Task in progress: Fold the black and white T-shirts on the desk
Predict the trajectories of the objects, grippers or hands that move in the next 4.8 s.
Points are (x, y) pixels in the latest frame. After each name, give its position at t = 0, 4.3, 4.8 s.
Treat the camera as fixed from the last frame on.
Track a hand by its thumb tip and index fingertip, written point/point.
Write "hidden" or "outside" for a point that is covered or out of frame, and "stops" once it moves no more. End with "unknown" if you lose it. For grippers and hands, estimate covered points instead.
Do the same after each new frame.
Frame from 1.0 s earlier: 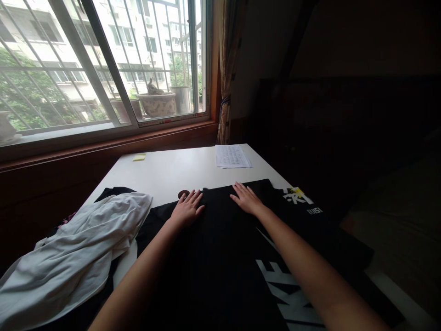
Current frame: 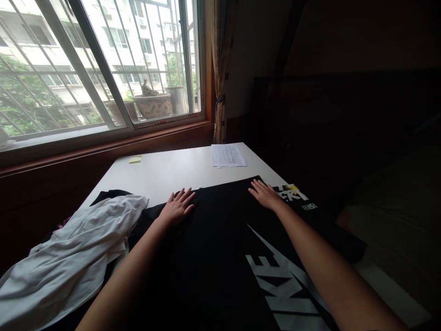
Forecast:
black Nike T-shirt: (217, 259) (236, 277) (223, 245)
left hand: (193, 206)/(196, 193) (88, 300)/(98, 285) (133, 236)/(131, 241)

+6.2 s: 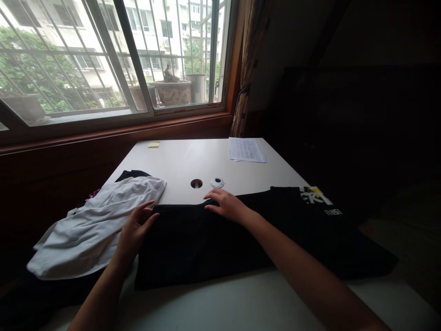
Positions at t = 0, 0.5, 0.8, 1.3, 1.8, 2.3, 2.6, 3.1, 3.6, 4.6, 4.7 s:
black Nike T-shirt: (236, 237) (235, 241) (236, 242) (238, 242) (240, 246) (240, 246) (238, 243) (237, 240) (233, 237) stops
left hand: (159, 215)/(154, 202) (158, 222)/(153, 200) (163, 234)/(166, 212) (165, 231)/(166, 210) (166, 235)/(167, 222) (164, 237)/(160, 232) (161, 243)/(156, 228) (155, 241)/(154, 222) (163, 217)/(163, 215) (156, 219)/(157, 219) (156, 220)/(157, 219)
right hand: (207, 208)/(203, 201) (196, 217)/(192, 214) (200, 221)/(194, 217) (202, 223)/(197, 219) (190, 235)/(181, 226) (199, 233)/(195, 228) (221, 220)/(218, 219) (218, 215)/(214, 214) (211, 206)/(211, 204) (241, 199)/(243, 196) (252, 197)/(255, 195)

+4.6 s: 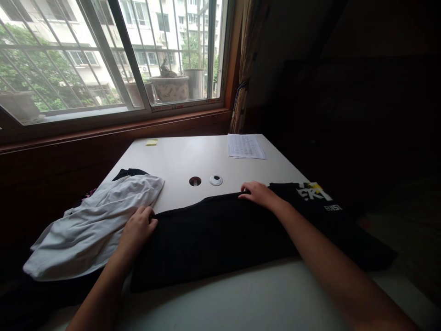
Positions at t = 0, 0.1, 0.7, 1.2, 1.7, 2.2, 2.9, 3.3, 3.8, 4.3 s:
left hand: (154, 218)/(155, 217) (154, 218)/(155, 217) (162, 218)/(161, 215) (161, 213)/(158, 217) (176, 221)/(177, 209) (189, 229)/(186, 211) (178, 230)/(174, 211) (177, 226)/(172, 209) (170, 225)/(167, 208) (161, 223)/(161, 209)
right hand: (240, 197)/(242, 193) (251, 194)/(254, 192) (294, 190)/(293, 189) (286, 182)/(289, 183) (270, 187)/(267, 179) (207, 228)/(203, 208) (246, 203)/(245, 189) (253, 202)/(256, 189) (282, 194)/(287, 187) (292, 193)/(292, 189)

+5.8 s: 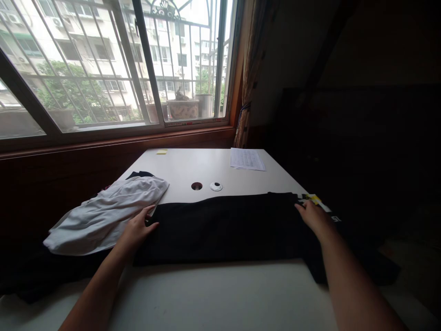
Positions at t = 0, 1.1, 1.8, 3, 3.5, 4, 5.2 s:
black Nike T-shirt: (227, 229) (228, 229) (229, 229) (228, 229) (228, 228) (228, 229) (198, 232)
left hand: (157, 221)/(156, 206) (155, 217)/(160, 203) (171, 228)/(172, 212) unknown

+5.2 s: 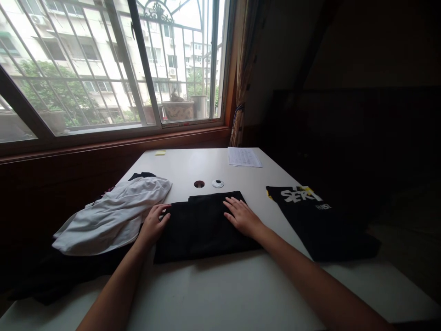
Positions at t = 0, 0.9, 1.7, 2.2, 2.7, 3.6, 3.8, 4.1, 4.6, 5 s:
black Nike T-shirt: (205, 226) (222, 225) (223, 228) (222, 228) (215, 231) (214, 236) (213, 236) (213, 235) stops
left hand: (170, 214)/(171, 207) (192, 203)/(192, 200) (210, 204)/(203, 203) (197, 193)/(194, 186) (179, 207)/(179, 203) (180, 216)/(185, 215) (179, 215)/(184, 213) (179, 215)/(184, 212) (176, 210)/(179, 202) (174, 208)/(175, 207)
right hand: (225, 214)/(222, 203) (216, 269)/(215, 252) (225, 252)/(225, 251) (222, 253)/(220, 249) (189, 278)/(193, 275) (244, 209)/(241, 206) (252, 213)/(253, 206) (251, 217)/(252, 207) (253, 217)/(251, 206) (249, 216)/(250, 208)

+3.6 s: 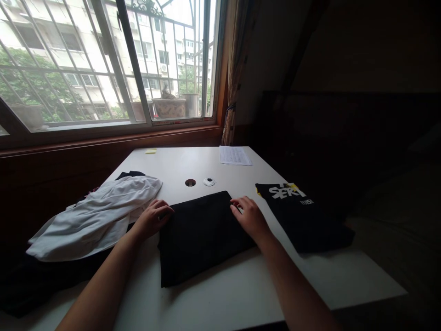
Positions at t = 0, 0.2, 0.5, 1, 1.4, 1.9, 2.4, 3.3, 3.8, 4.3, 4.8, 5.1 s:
black Nike T-shirt: (205, 234) (204, 234) (203, 233) (203, 230) (204, 230) (203, 230) (206, 224) (205, 220) (210, 204) (204, 205) (194, 212) (194, 210)
left hand: (169, 215)/(175, 214) (169, 214)/(174, 211) (169, 214)/(174, 211) (166, 209)/(169, 201) (164, 207)/(165, 206) (168, 213)/(170, 206) (167, 204)/(165, 199) (165, 211)/(171, 207) (175, 224)/(179, 222) (178, 216)/(183, 207) (183, 228)/(183, 226) (193, 246)/(193, 238)
right hand: (234, 206)/(231, 204) (242, 210)/(243, 203) (240, 214)/(241, 204) (243, 214)/(241, 203) (239, 213)/(239, 205) (239, 215)/(239, 205) (243, 207)/(241, 201) (211, 244)/(208, 244) (238, 210)/(230, 207) (217, 223)/(217, 207) (217, 227)/(215, 223) (218, 247)/(219, 238)

